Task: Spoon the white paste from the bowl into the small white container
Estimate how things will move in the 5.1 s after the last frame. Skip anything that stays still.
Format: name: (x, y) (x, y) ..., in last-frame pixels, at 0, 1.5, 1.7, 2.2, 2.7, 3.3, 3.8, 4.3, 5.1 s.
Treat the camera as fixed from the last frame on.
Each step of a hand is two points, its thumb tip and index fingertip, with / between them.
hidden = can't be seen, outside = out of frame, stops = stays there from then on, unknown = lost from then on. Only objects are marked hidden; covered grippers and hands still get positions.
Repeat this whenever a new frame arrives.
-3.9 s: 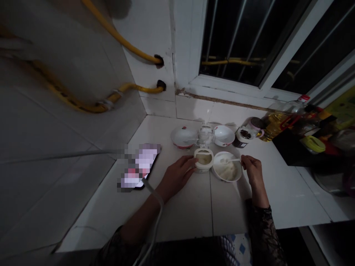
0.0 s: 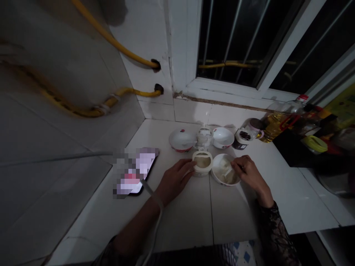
small white plastic spoon: (230, 169) (231, 156) (218, 155) (231, 154) (232, 167) (228, 168) (226, 169) (232, 163) (211, 163)
right hand: (231, 162)/(237, 171) (241, 149)/(240, 160) (231, 152)/(227, 159) (242, 151)/(239, 157) (236, 160)/(236, 166) (235, 160)/(236, 168) (234, 159)/(235, 169) (239, 154)/(241, 164) (219, 163)/(216, 166)

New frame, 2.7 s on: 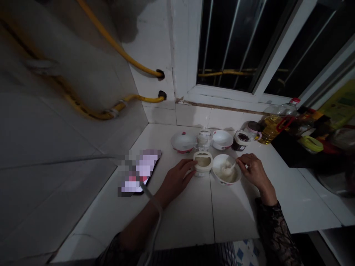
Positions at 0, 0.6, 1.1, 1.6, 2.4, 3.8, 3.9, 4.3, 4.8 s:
small white plastic spoon: (232, 167) (227, 168) (226, 169) (231, 163) (211, 162) (231, 162) (231, 162) (230, 161) (211, 162)
right hand: (235, 160)/(235, 165) (234, 159)/(235, 167) (233, 158)/(235, 168) (238, 153)/(240, 164) (218, 162)/(216, 164) (237, 154)/(238, 163) (237, 154)/(238, 163) (238, 153)/(239, 162) (219, 162)/(216, 165)

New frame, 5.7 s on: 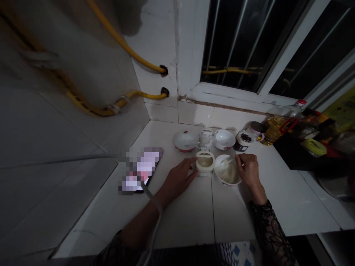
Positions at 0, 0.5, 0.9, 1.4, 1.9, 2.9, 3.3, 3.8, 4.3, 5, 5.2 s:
small white plastic spoon: (230, 161) (226, 167) (228, 166) (232, 162) (232, 162) (231, 164) (229, 168) (228, 167) (230, 165) (213, 162) (225, 157)
right hand: (236, 156)/(235, 162) (232, 158)/(232, 167) (236, 157)/(236, 167) (240, 155)/(241, 165) (241, 154)/(241, 164) (237, 157)/(238, 164) (236, 158)/(238, 169) (234, 158)/(236, 168) (239, 156)/(239, 165) (223, 160)/(219, 164) (238, 155)/(234, 160)

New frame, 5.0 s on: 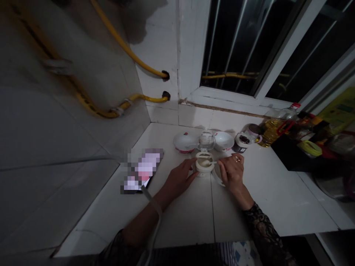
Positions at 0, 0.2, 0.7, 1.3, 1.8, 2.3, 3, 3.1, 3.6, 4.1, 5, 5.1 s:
small white plastic spoon: (212, 163) (224, 158) (224, 167) (230, 164) (218, 158) (216, 161) (213, 163) (213, 164) (215, 166) (230, 158) (233, 168) (233, 173)
right hand: (222, 160)/(219, 164) (236, 155)/(232, 160) (228, 160)/(230, 168) (238, 156)/(238, 165) (230, 155)/(226, 161) (226, 161)/(223, 164) (222, 164)/(222, 169) (222, 164)/(222, 170) (219, 169)/(221, 174) (239, 158)/(239, 163) (235, 167)/(235, 171) (237, 169)/(237, 173)

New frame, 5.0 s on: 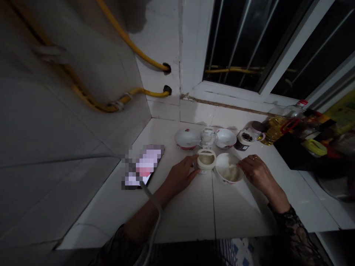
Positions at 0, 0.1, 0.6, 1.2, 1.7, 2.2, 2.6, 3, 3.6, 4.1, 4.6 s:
small white plastic spoon: (235, 166) (235, 171) (236, 164) (226, 166) (231, 164) (231, 158) (226, 165) (230, 163) (224, 151) (229, 155) (230, 159)
right hand: (237, 165)/(237, 169) (239, 167)/(238, 171) (239, 162)/(242, 168) (232, 160)/(233, 168) (233, 158)/(232, 163) (236, 151)/(237, 159) (230, 156)/(232, 165) (237, 152)/(239, 162) (236, 145)/(232, 153) (239, 149)/(236, 156) (235, 154)/(238, 163)

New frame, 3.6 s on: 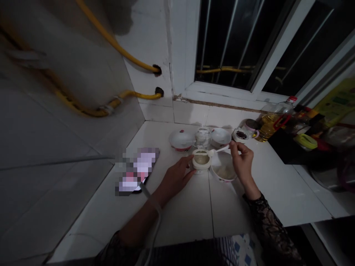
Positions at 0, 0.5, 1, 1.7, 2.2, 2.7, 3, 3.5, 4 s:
small white plastic spoon: (219, 150) (224, 154) (226, 158) (226, 160) (227, 160) (221, 150) (210, 157) (225, 157) (224, 162)
right hand: (230, 143)/(227, 151) (233, 147)/(231, 154) (230, 152)/(233, 161) (232, 151)/(232, 159) (233, 151)/(233, 159) (232, 144)/(229, 153) (216, 156)/(213, 159) (230, 149)/(230, 156) (229, 152)/(230, 161)

